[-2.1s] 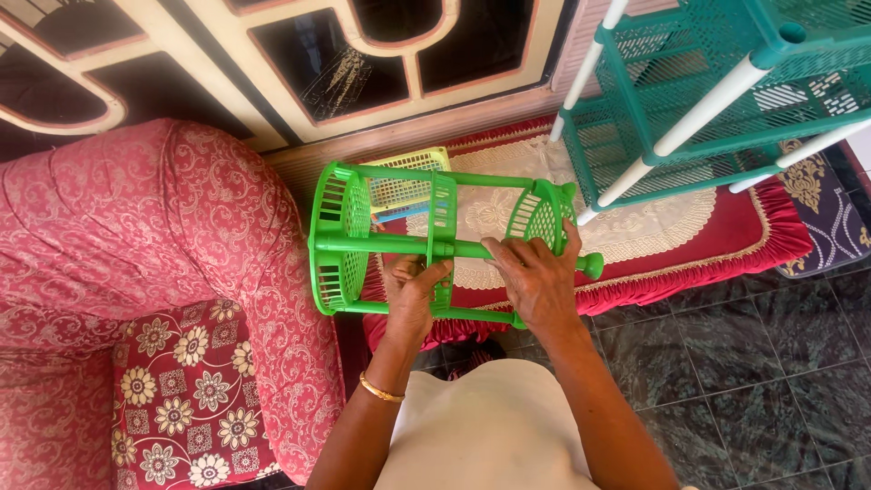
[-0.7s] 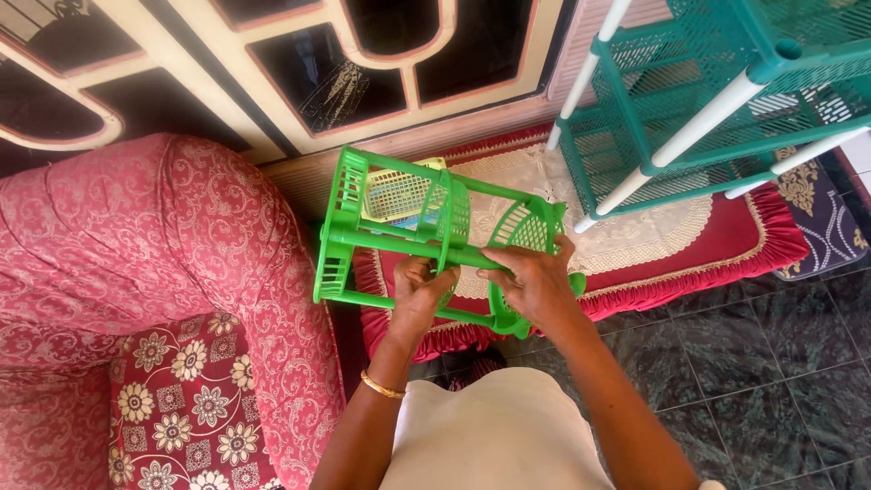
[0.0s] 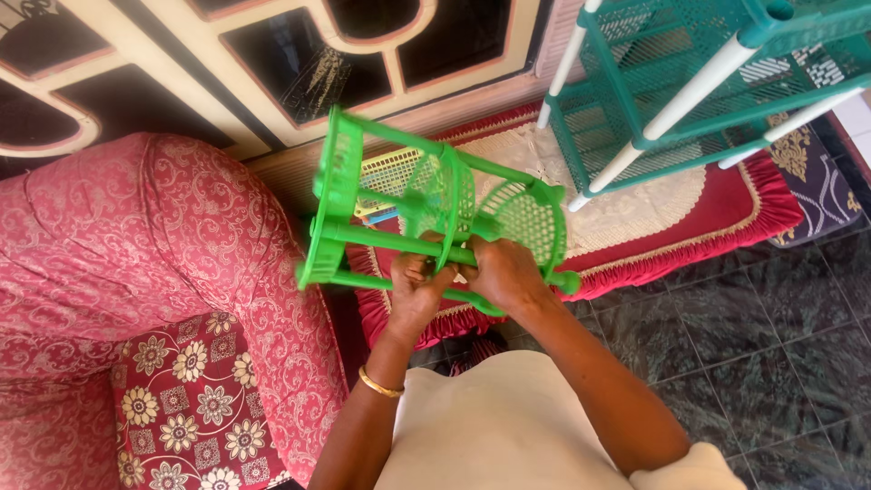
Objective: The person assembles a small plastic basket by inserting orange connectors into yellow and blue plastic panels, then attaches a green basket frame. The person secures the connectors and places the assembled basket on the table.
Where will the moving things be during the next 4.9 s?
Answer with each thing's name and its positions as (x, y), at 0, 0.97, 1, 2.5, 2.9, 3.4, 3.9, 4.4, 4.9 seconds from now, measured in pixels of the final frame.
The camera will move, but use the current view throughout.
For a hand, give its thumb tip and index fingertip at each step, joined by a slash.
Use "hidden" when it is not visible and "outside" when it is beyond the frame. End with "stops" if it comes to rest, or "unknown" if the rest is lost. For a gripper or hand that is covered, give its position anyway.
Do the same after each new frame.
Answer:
green round tiered plastic rack: (438, 218) (432, 241) (432, 241) (399, 241) (398, 230) (412, 236) (419, 243) (444, 223) (425, 245)
left hand: (455, 269)/(457, 258) (449, 262)/(447, 249) (450, 261)/(446, 248) (420, 253)/(409, 246) (425, 261)/(414, 249) (438, 253)/(427, 255) (451, 269)/(442, 265) (450, 271)/(433, 273) (431, 228)/(427, 220)
right hand: (460, 265)/(473, 255) (469, 254)/(472, 248) (469, 255)/(472, 247) (500, 262)/(528, 218) (497, 264)/(529, 221) (508, 258)/(532, 222) (492, 280)/(533, 222) (520, 272)/(563, 216) (508, 276)/(548, 228)

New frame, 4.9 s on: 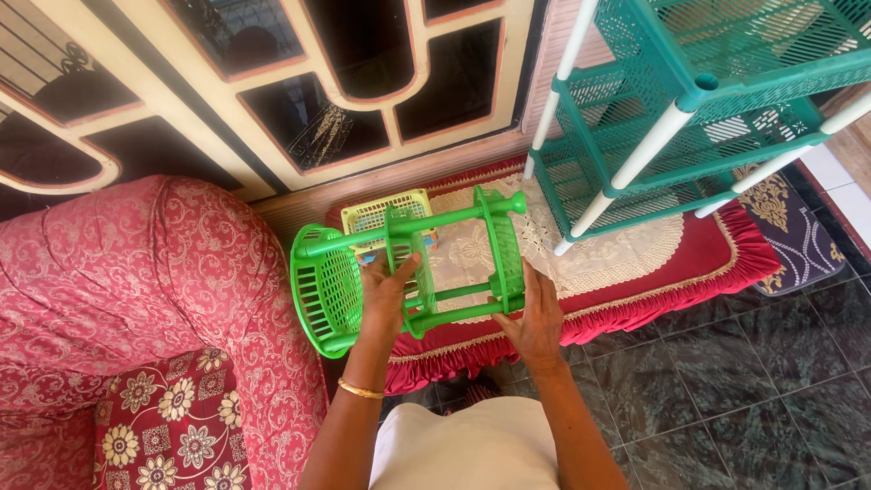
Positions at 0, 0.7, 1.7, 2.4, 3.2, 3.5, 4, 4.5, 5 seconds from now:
green round tiered plastic rack: (411, 272) (411, 291) (434, 281) (414, 303) (426, 303) (433, 297) (430, 286) (437, 294) (446, 295)
left hand: (417, 257)/(414, 249) (414, 286)/(411, 288) (445, 292)/(420, 299) (453, 284)/(450, 279) (488, 302)/(461, 286) (444, 267)/(415, 250) (416, 273)/(415, 267) (440, 297)/(435, 287) (442, 281)/(434, 266)
right hand: (490, 303)/(525, 258) (485, 268)/(518, 219) (506, 274)/(536, 213) (492, 293)/(514, 230) (494, 298)/(518, 242) (508, 301)/(535, 246) (506, 294)/(531, 254) (513, 271)/(529, 237) (516, 279)/(531, 245)

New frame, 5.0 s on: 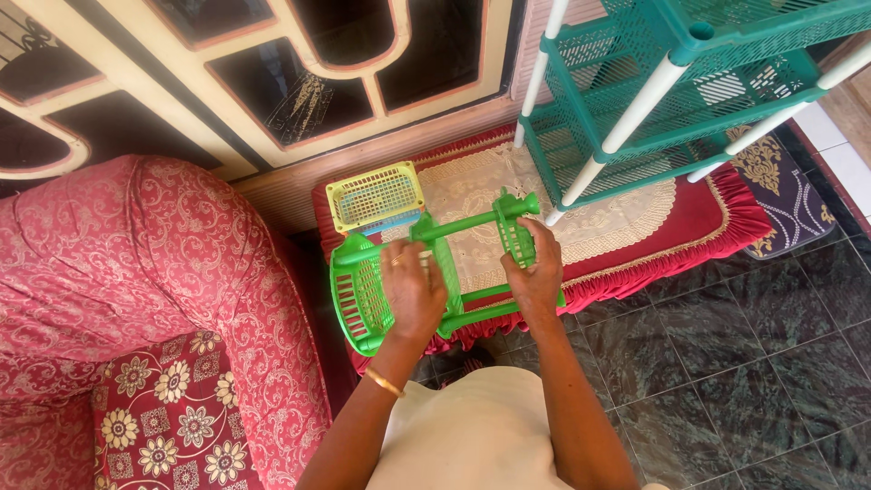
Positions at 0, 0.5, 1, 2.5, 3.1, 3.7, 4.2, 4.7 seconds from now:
green round tiered plastic rack: (435, 275) (418, 298) (414, 306) (428, 251) (403, 238) (442, 204) (480, 168) (486, 145)
left hand: (431, 261)/(421, 246) (443, 250)/(435, 251) (441, 261)/(431, 261) (362, 264)/(346, 266) (409, 285)/(407, 276) (385, 237)/(361, 217) (453, 211)/(435, 196) (454, 188)/(436, 169)
right hand: (506, 256)/(521, 221) (488, 275)/(486, 239) (478, 284)/(471, 248) (511, 260)/(524, 232) (486, 183)/(487, 181) (499, 212)/(508, 199) (508, 208)/(537, 184) (509, 187)/(527, 180)

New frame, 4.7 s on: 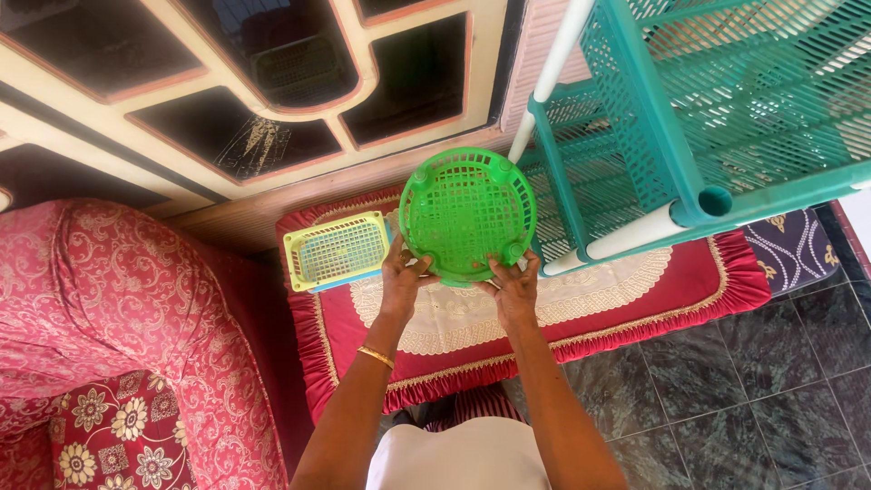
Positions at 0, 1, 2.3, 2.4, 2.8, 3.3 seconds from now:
small yellow and blue basket: (338, 252) (338, 252) (350, 265) stops
left hand: (428, 257)/(411, 227) (395, 309)/(389, 302) (343, 321)/(320, 302) (338, 314)/(323, 298) (314, 320)/(307, 279) (457, 366)/(418, 304)
right hand: (492, 259)/(515, 247) (453, 304)/(456, 300) (409, 293)/(425, 283) (405, 299)/(418, 283) (431, 310)/(452, 273) unknown

